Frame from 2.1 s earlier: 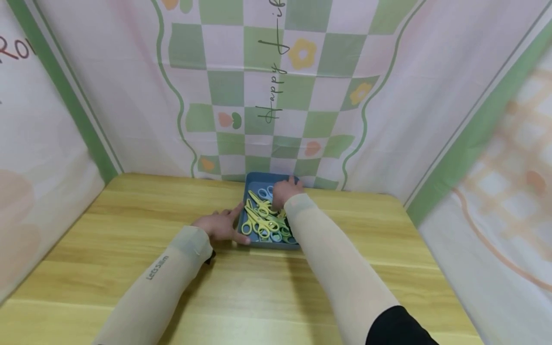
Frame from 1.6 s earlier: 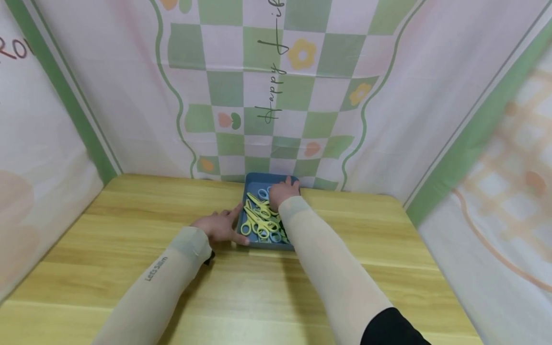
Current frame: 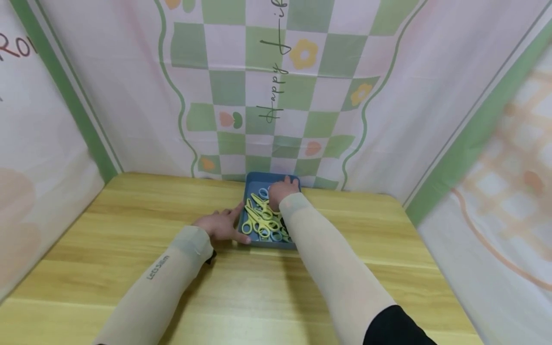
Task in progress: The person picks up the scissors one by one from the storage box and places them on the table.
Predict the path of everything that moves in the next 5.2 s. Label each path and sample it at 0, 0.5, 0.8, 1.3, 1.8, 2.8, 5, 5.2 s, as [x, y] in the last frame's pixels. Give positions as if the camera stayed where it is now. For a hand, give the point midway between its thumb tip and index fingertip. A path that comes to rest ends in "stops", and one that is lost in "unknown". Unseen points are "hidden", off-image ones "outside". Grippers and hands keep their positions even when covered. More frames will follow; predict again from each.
yellow scissors: [263, 206] [267, 202] [270, 201] [281, 197] [305, 202] [336, 242] [378, 265] [374, 255]
right hand: [287, 204] [293, 199] [298, 199] [306, 201] [327, 211] [361, 246] [402, 268] [401, 263]

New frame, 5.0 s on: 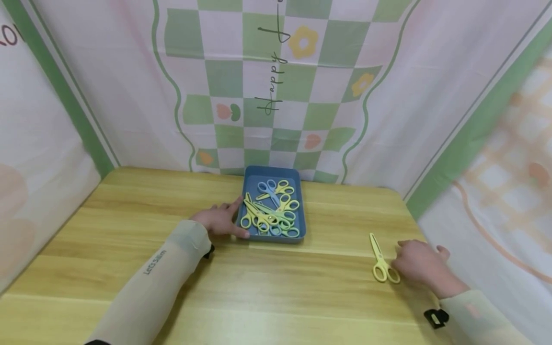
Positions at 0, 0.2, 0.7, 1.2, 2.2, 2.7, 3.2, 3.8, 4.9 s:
yellow scissors: [381, 261] [377, 250] stops
light green scissors: [277, 216] [277, 216] [277, 216] [277, 216] [266, 192] [263, 201] stops
yellow scissors: [261, 216] [261, 216] [261, 216] [261, 216] [258, 198] [251, 194] stops
right hand: [403, 262] [401, 258] [363, 218] [290, 225] [276, 209] [284, 208] [291, 199] [288, 207] [289, 211]

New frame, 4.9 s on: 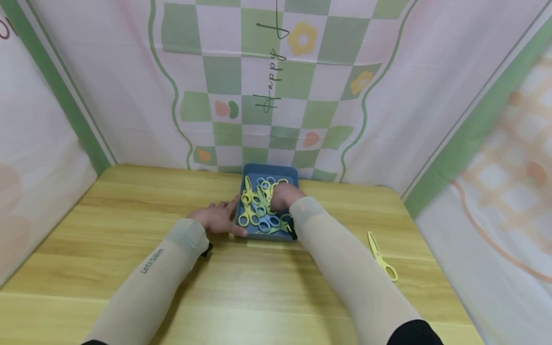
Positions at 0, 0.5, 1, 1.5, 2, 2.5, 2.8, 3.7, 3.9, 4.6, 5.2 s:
light green scissors: [263, 201] [264, 201] [265, 200] [267, 202] [272, 198] [294, 195] [311, 197] [336, 219] [338, 223] [339, 237] [340, 239]
right hand: [287, 209] [286, 210] [289, 204] [292, 202] [303, 203] [322, 205] [340, 207] [362, 230] [363, 233] [365, 246] [360, 238]

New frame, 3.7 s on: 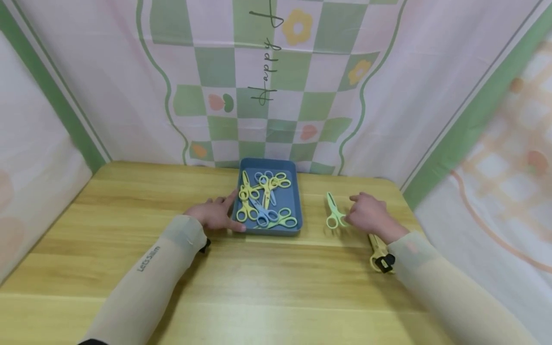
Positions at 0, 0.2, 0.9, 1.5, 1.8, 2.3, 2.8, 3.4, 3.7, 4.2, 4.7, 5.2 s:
light green scissors: [335, 213] [337, 217] [338, 230] [339, 232] [337, 231] [339, 236] [344, 242] [351, 250] [355, 248] stops
right hand: [361, 223] [362, 226] [364, 238] [359, 231] [348, 231] [350, 232] [357, 243] [361, 244] [365, 242] [368, 240] [382, 241] [390, 244]

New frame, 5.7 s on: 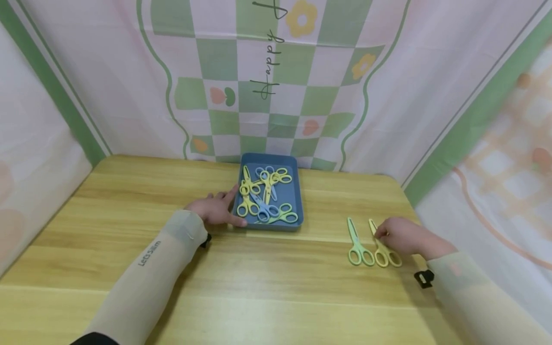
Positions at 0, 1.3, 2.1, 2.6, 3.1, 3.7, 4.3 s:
yellow scissors: [381, 246] [380, 234] stops
yellow scissors: [248, 182] [248, 182] [248, 182] [249, 184] [251, 191] stops
right hand: [389, 239] [359, 197] [282, 187] [268, 201] [271, 200] [276, 196] [277, 198]

